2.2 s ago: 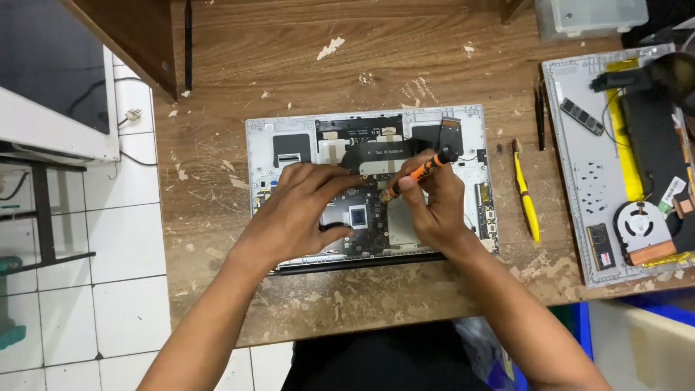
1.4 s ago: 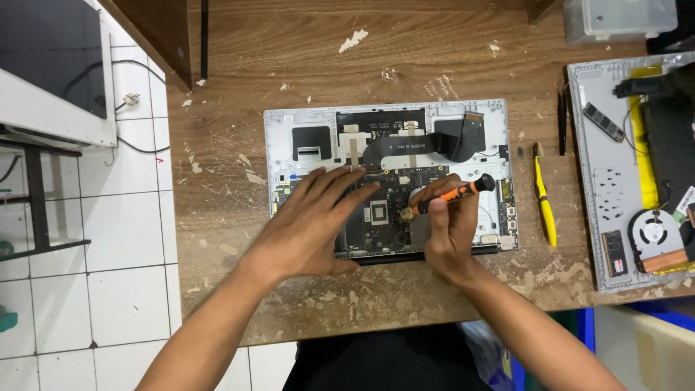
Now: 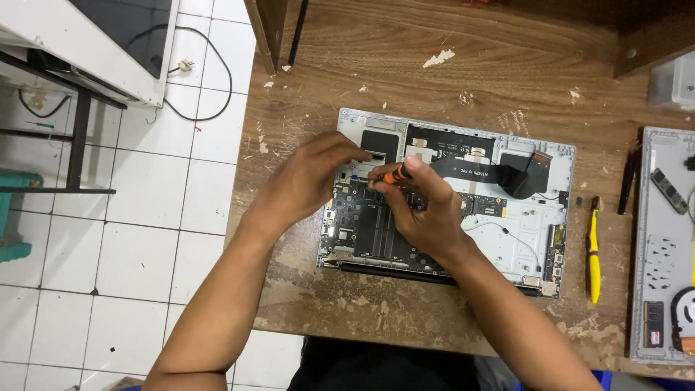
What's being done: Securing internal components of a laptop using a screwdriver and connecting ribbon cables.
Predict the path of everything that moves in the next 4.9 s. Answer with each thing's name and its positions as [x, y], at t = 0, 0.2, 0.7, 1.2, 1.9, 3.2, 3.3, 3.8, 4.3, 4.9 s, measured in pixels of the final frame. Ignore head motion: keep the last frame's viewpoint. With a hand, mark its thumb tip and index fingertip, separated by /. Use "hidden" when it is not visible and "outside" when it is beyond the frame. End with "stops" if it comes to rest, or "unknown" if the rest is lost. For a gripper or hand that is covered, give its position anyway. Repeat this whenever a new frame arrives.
orange and black screwdriver: [395, 175] [409, 172] [396, 170] [388, 170] [383, 172] [377, 185] [374, 183] [380, 179] [386, 174] hidden
left hand: [337, 158]/[372, 158] [342, 172]/[369, 174] [338, 200]/[360, 192] [290, 171]/[309, 180] [350, 196]/[353, 191] [356, 196]/[354, 195] [354, 189]/[357, 182] [398, 190]/[409, 169] [391, 193]/[403, 177] [388, 189]/[393, 172]
right hand: [380, 186]/[411, 153] [391, 183]/[430, 151] [381, 182]/[419, 150] [371, 182]/[402, 149] [364, 183]/[387, 152] [367, 194]/[378, 167] [367, 194]/[375, 165] [381, 193]/[390, 147] [376, 188]/[369, 183] [377, 190]/[367, 184]

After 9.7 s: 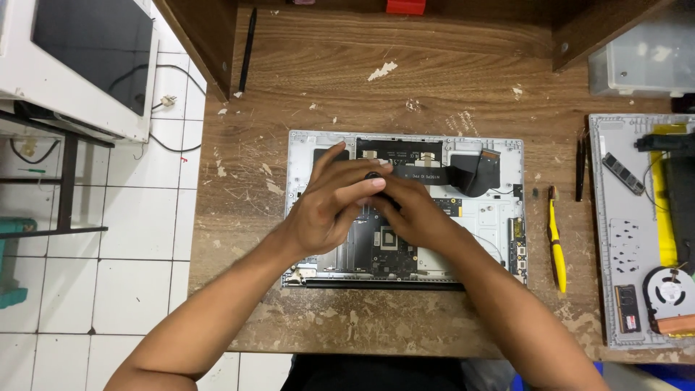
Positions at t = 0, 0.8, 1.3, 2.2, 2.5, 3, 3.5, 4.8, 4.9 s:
orange and black screwdriver: [372, 179] hidden hidden [379, 194] [368, 189] [368, 195] [372, 190] [367, 187] [364, 185]
left hand: [370, 197]/[386, 183] [374, 199]/[375, 179] [372, 199]/[377, 183] [376, 201]/[375, 190] [379, 201]/[375, 177] [376, 201]/[368, 185] [372, 196]/[373, 167] [371, 197]/[359, 189] [370, 194]/[356, 190]
right hand: [373, 200]/[360, 192] [366, 204]/[360, 186] [365, 205]/[356, 189] [369, 205]/[358, 199] [370, 200]/[366, 193] [368, 200]/[368, 189] [364, 201]/[362, 196] [361, 207]/[369, 191] [368, 206]/[395, 216]

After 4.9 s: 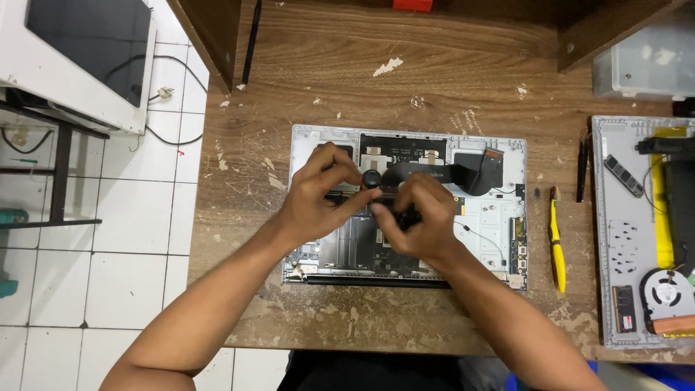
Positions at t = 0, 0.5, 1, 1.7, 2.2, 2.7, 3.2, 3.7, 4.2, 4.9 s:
left hand: [375, 191]/[361, 186] [371, 186]/[374, 166] [379, 191]/[379, 160] [374, 191]/[393, 174] [372, 189]/[379, 171] [368, 188]/[378, 170] [367, 196]/[383, 180] [378, 204]/[383, 187] [378, 204]/[384, 190] [377, 197]/[386, 184]
right hand: [373, 203]/[400, 214] [362, 226]/[384, 240] [365, 202]/[396, 223] [367, 195]/[387, 203] [370, 195]/[377, 188] [375, 189]/[365, 183] [370, 196]/[367, 184] [369, 198]/[366, 186] stops

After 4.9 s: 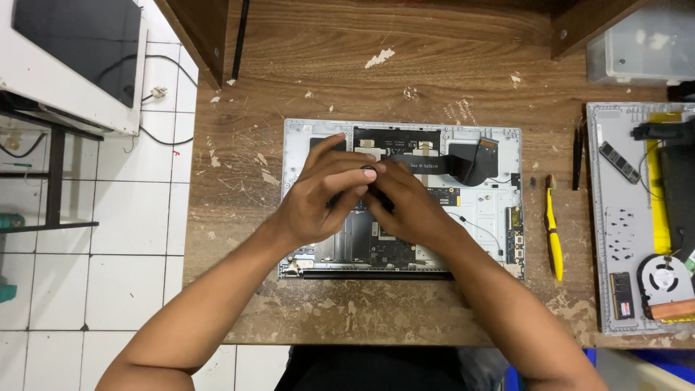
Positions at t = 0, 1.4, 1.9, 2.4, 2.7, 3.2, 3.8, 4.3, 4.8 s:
right hand: [367, 194]/[358, 181] [361, 192]/[362, 178] [376, 190]/[371, 173] [489, 153]/[496, 140] [495, 157]/[500, 150] [495, 151]/[499, 147] [489, 158]/[501, 143] [499, 215]/[497, 212] [496, 239]/[475, 215]

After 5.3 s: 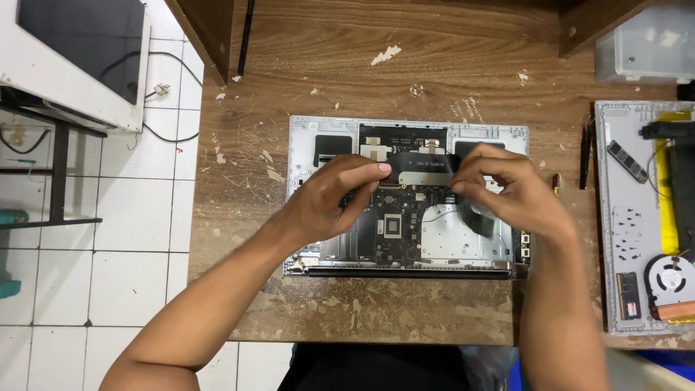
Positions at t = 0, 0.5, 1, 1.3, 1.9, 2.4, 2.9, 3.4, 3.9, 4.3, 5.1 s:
black flat ribbon cable: [452, 164] [445, 162] [405, 167] [405, 170] [455, 163] stops
right hand: [459, 194]/[451, 190] [445, 201]/[429, 189] [418, 181]/[413, 171] [416, 190]/[413, 172] [480, 208]/[471, 194] [500, 205]/[491, 171] [503, 200]/[504, 168] [523, 214]/[494, 182] [496, 157]/[491, 155] [369, 190]/[373, 176] [374, 186]/[361, 179]

